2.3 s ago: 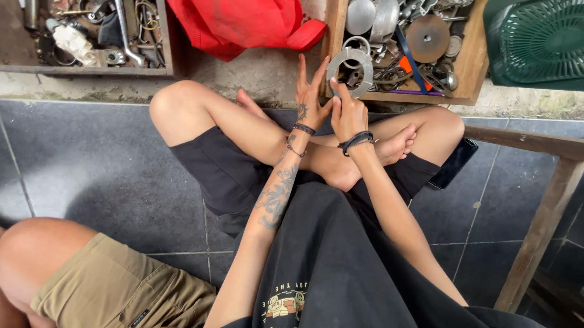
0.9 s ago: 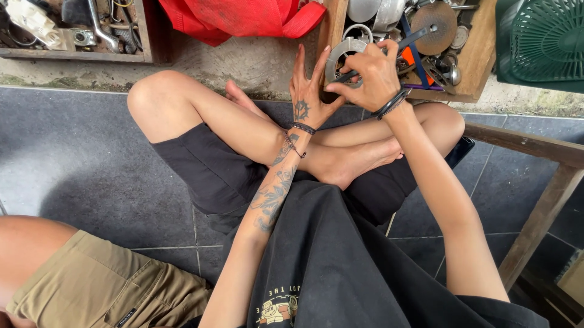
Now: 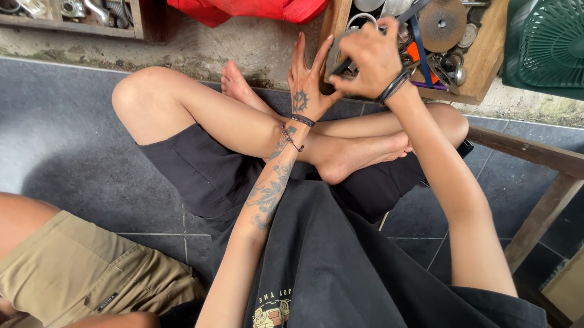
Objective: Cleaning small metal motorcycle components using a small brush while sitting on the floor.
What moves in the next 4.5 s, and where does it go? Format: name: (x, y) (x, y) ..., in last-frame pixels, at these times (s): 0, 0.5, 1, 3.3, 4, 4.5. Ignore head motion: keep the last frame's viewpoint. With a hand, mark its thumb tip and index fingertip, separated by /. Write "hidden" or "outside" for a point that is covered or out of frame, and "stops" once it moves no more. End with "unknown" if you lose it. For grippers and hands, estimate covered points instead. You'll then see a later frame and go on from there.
flat metal ring: (345, 55) (346, 52) (346, 47) (378, 67) (352, 56) (358, 49)
left hand: (343, 89)/(330, 39) (333, 88)/(329, 38) (342, 84)/(328, 35) (324, 48)/(332, 40) (341, 29)/(326, 32) (350, 23)/(332, 40)
right hand: (334, 74)/(346, 57) (331, 80)/(343, 62) (329, 85)/(340, 70) unknown

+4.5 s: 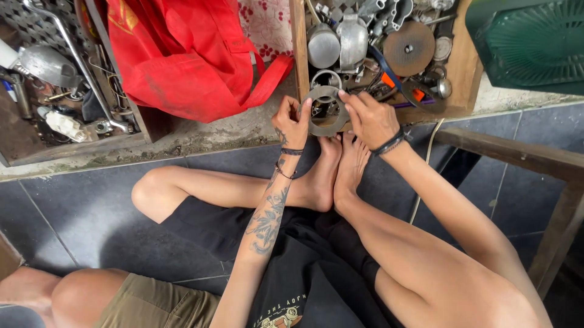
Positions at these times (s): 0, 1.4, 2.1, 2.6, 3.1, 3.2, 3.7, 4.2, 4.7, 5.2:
right hand: (346, 105)/(342, 99) (340, 100)/(333, 88) (344, 101)/(338, 88) (347, 107)/(341, 92) (353, 114)/(348, 101) (348, 101)/(344, 87) (344, 100)/(339, 88) (345, 106)/(341, 89) (339, 101)/(334, 85) (332, 105)/(326, 90)

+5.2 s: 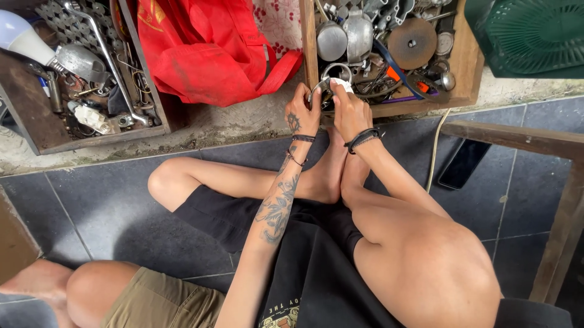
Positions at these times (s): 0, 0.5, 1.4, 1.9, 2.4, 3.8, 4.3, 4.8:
right hand: (336, 94)/(331, 81) (335, 89)/(329, 74) (336, 94)/(329, 80) (338, 87)/(332, 73) (349, 92)/(342, 84) (345, 88)/(336, 87) (347, 88)/(338, 84) (340, 89)/(331, 79)

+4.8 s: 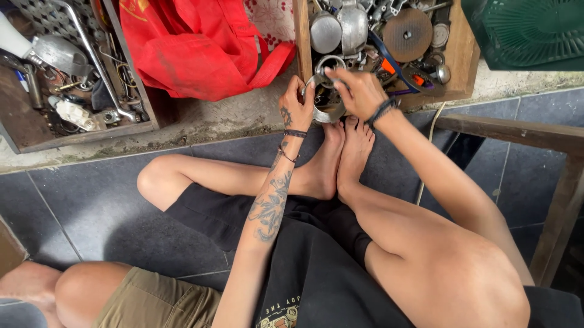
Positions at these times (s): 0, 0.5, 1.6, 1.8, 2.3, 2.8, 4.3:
flat metal ring: (327, 98) (323, 95) (322, 99) (324, 97) (324, 98) (325, 96) (356, 111)
small black wire brush: hidden hidden hidden hidden hidden (370, 67) (395, 103)
left hand: (312, 83)/(304, 95) (310, 82)/(305, 97) (297, 87)/(302, 102) (297, 86)/(302, 102) (298, 87)/(302, 100) (309, 91)/(301, 84) (328, 90)/(330, 82)
right hand: (338, 80)/(328, 70) (328, 81)/(320, 68) (330, 88)/(323, 77) (329, 88)/(323, 75) (336, 85)/(331, 71) (361, 83)/(376, 61) (399, 98)/(384, 70)

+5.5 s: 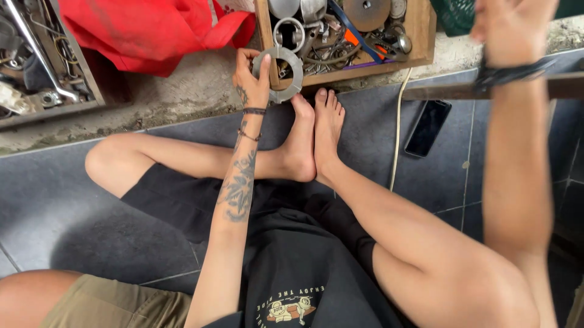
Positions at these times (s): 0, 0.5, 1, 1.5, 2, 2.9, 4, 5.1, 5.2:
small black wire brush: hidden (339, 6) hidden hidden hidden (305, 81) (302, 72) (307, 47) hidden
left hand: (268, 56)/(260, 57) (277, 52)/(263, 49) stops
right hand: outside (336, 76)/(333, 66) (314, 80)/(307, 60) (307, 80)/(305, 63) (311, 64)/(309, 43) (307, 89)/(306, 71) (305, 83)/(305, 61) (311, 62)/(306, 44) (309, 70)/(305, 54)

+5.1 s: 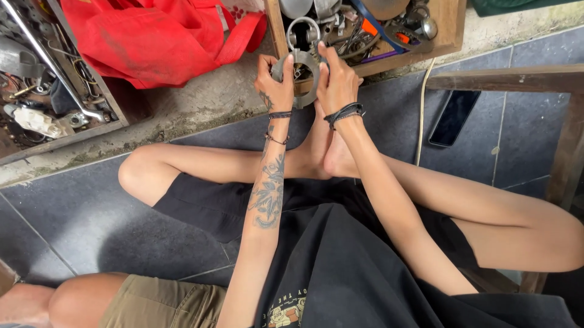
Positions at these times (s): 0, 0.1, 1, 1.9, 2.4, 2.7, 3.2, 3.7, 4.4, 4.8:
left hand: (290, 54)/(279, 68) (290, 54)/(279, 68) (280, 63)/(267, 70) (280, 58)/(281, 66) (269, 50)/(271, 62) (266, 48)/(266, 62) (267, 40)/(269, 58) (270, 42)/(270, 58) (273, 53)/(271, 63) (278, 50)/(277, 63)
right hand: (325, 66)/(320, 48) (323, 76)/(318, 59) (310, 84)/(306, 65) (320, 65)/(308, 59) (310, 56)/(297, 52) (310, 54)/(297, 49) (311, 47)/(298, 41) (308, 57)/(294, 50) (303, 58)/(291, 49) (314, 57)/(301, 49)

